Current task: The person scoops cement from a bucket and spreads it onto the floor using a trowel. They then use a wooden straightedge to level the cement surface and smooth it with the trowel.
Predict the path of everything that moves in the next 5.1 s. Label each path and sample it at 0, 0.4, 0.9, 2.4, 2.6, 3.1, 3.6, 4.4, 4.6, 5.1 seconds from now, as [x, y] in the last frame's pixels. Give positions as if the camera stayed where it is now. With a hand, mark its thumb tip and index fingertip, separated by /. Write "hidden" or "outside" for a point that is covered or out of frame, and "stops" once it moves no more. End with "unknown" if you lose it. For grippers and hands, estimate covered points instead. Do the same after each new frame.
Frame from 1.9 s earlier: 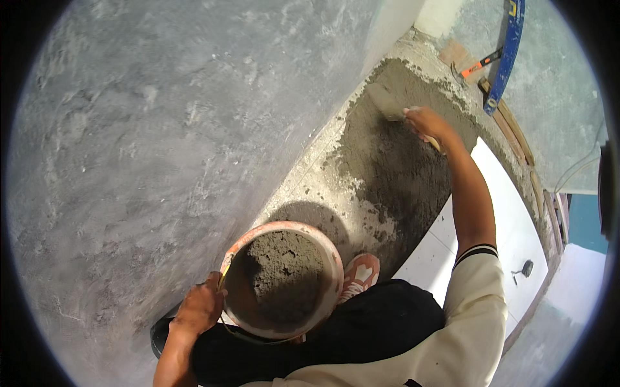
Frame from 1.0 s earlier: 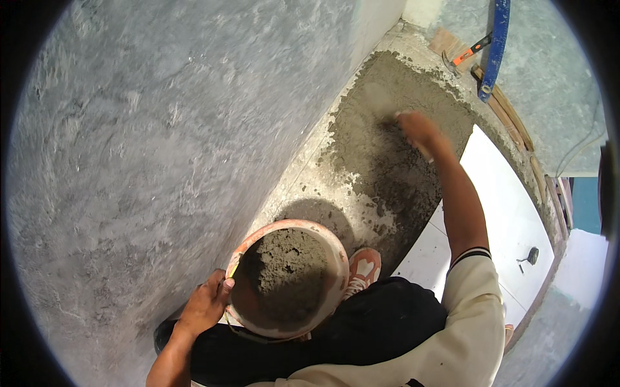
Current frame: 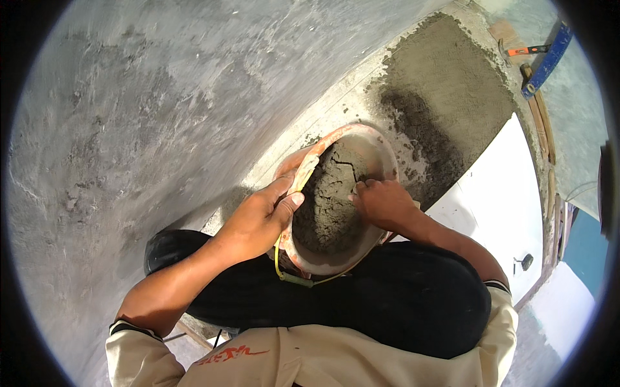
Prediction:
orange bucket of cement with yellow handle: [336, 200] [330, 197] [327, 194] [333, 202] [324, 199] [317, 200] [314, 201] [316, 199] [315, 201] [322, 201]
trowel with wooden handle: [349, 184] [332, 208] [417, 125] [332, 194] [330, 202] [407, 120] [406, 102] [407, 100] [434, 86] [422, 90]
left hand: [299, 199]/[297, 178] [279, 192]/[281, 174] [265, 185]/[269, 168] [286, 209]/[287, 183] [268, 203]/[270, 179] [255, 203]/[251, 180] [250, 205]/[247, 180] [250, 203]/[249, 181] [249, 205]/[249, 187] [257, 201]/[255, 179]
right hand: [353, 199]/[363, 193] [346, 218]/[356, 214] [429, 130]/[431, 151] [337, 211]/[349, 204] [348, 214]/[357, 210] [418, 122]/[415, 139] [417, 120]/[425, 118] [418, 113]/[426, 121] [444, 93]/[440, 109] [429, 96]/[433, 104]

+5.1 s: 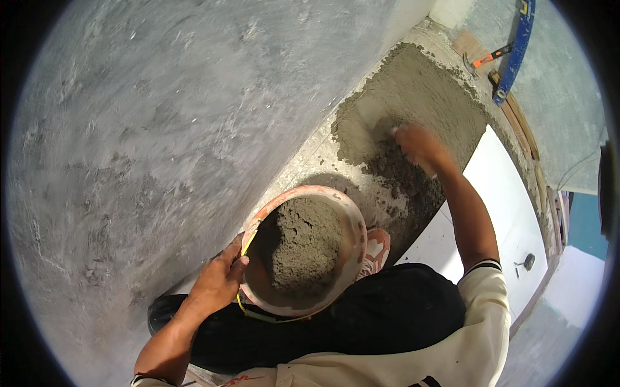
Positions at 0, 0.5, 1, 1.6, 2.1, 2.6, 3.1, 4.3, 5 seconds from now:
trowel with wooden handle: [386, 126] [393, 109] [407, 95] [367, 143] [379, 110] [336, 160] [315, 167] [423, 88] [393, 97]
left hand: [243, 259]/[239, 239] [240, 264]/[234, 241] [239, 262]/[233, 241] [243, 265]/[237, 243] [240, 267]/[232, 246] [239, 267]/[230, 244] [241, 265]/[233, 244] [236, 263]/[231, 248] [230, 264]/[227, 245]
right hand: [393, 130]/[398, 137] [403, 120]/[409, 124] [418, 94]/[418, 107] [376, 152]/[378, 151] [394, 121]/[404, 123] [361, 173]/[357, 159] [339, 175]/[333, 164] [428, 93]/[436, 100] [406, 104]/[415, 107]

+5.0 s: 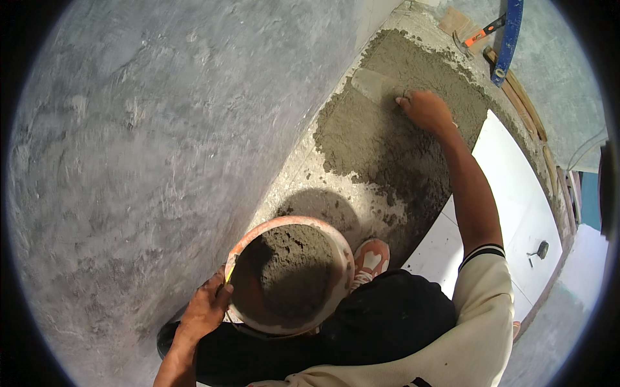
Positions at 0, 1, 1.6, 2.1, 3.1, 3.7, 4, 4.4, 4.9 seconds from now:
trowel with wooden handle: [387, 94] [406, 141] [433, 194] [433, 211] [437, 156] [416, 125] [415, 96] [404, 133] [412, 180]
right hand: [402, 100]/[413, 101] [420, 150]/[428, 152] [444, 199]/[452, 204] [440, 222]/[438, 233] [443, 172]/[449, 177] [432, 128]/[439, 130] [424, 104]/[431, 106] [419, 141]/[426, 143] [420, 186]/[430, 188]

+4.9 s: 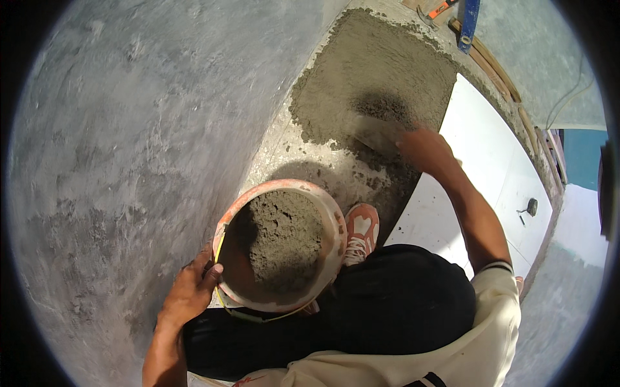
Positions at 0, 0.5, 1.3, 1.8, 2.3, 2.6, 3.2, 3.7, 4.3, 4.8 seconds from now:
trowel with wooden handle: [389, 140] [404, 149] [430, 171] [433, 177] [447, 170] [447, 188] [394, 152] [398, 141] [460, 103] [454, 89]
left hand: [220, 268]/[212, 250] [219, 271]/[211, 249] [219, 277]/[207, 246] [219, 281]/[206, 248] [219, 280]/[208, 248] [219, 281]/[208, 250] [217, 279]/[205, 249] [217, 276]/[207, 248] [220, 272]/[204, 245] [217, 268]/[198, 244]
right hand: [398, 145]/[408, 147] [418, 153]/[425, 157] [437, 178]/[446, 185] [439, 187]/[446, 191] [451, 179]/[457, 185] [449, 195]/[453, 201] [394, 161]/[389, 176] [402, 156]/[406, 162] [459, 105]/[456, 113] [458, 92]/[456, 101]

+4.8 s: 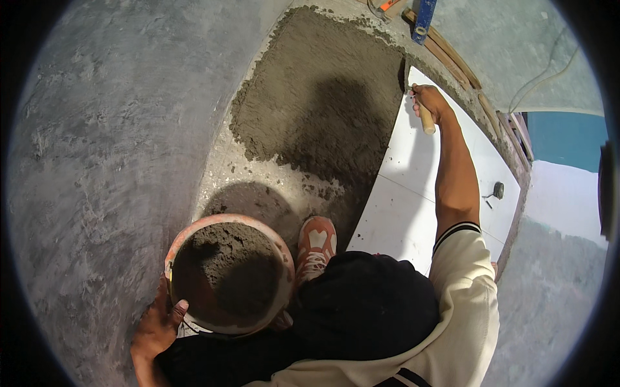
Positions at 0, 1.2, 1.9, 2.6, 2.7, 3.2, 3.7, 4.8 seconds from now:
trowel with wooden handle: [408, 84] [392, 173] [393, 177] [393, 170] [387, 181] [368, 173] [335, 158] [301, 115]
left hand: [181, 303]/[160, 279] [190, 314]/[164, 279] [192, 316]/[165, 282] [191, 314]/[165, 281] [191, 314]/[166, 281] [191, 315]/[163, 281] [191, 312]/[165, 281] [190, 309]/[166, 282]
right hand: [412, 87]/[411, 96] [392, 183]/[397, 193] [391, 198]/[396, 202] [389, 193]/[393, 197] [384, 199]/[390, 204] [360, 195]/[363, 204] [343, 181]/[352, 183] [314, 140]/[320, 134]

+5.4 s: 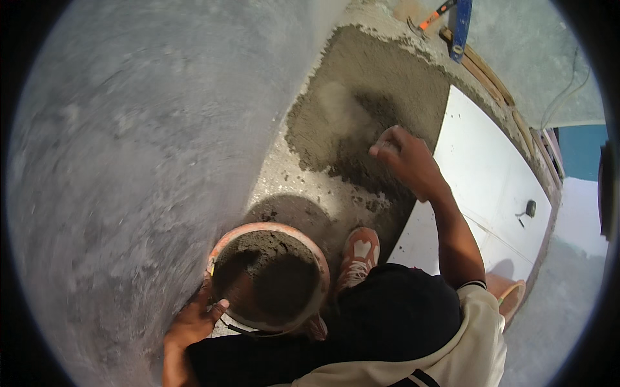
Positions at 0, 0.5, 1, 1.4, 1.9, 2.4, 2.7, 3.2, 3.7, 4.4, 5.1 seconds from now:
orange bucket of cement with yellow handle: [268, 278] [270, 273] [274, 283] [304, 342] [377, 380] [371, 382] stops
trowel with wooden handle: [356, 121] [268, 284] [374, 377] [374, 377] [374, 377] [374, 377] [374, 377] [374, 377] [374, 377] [374, 377] [368, 375]
left hand: [226, 302]/[206, 278] [209, 309]/[201, 290] [237, 383]/[225, 360] outside/[228, 381] outside/[219, 376] outside/[219, 383] outside [225, 381]/[210, 359] [239, 382]/[232, 364] outside outside
right hand: [376, 155]/[384, 148] [289, 315]/[292, 296] [223, 333]/[240, 320] outside outside outside outside outside outside outside [370, 385]/[382, 377]

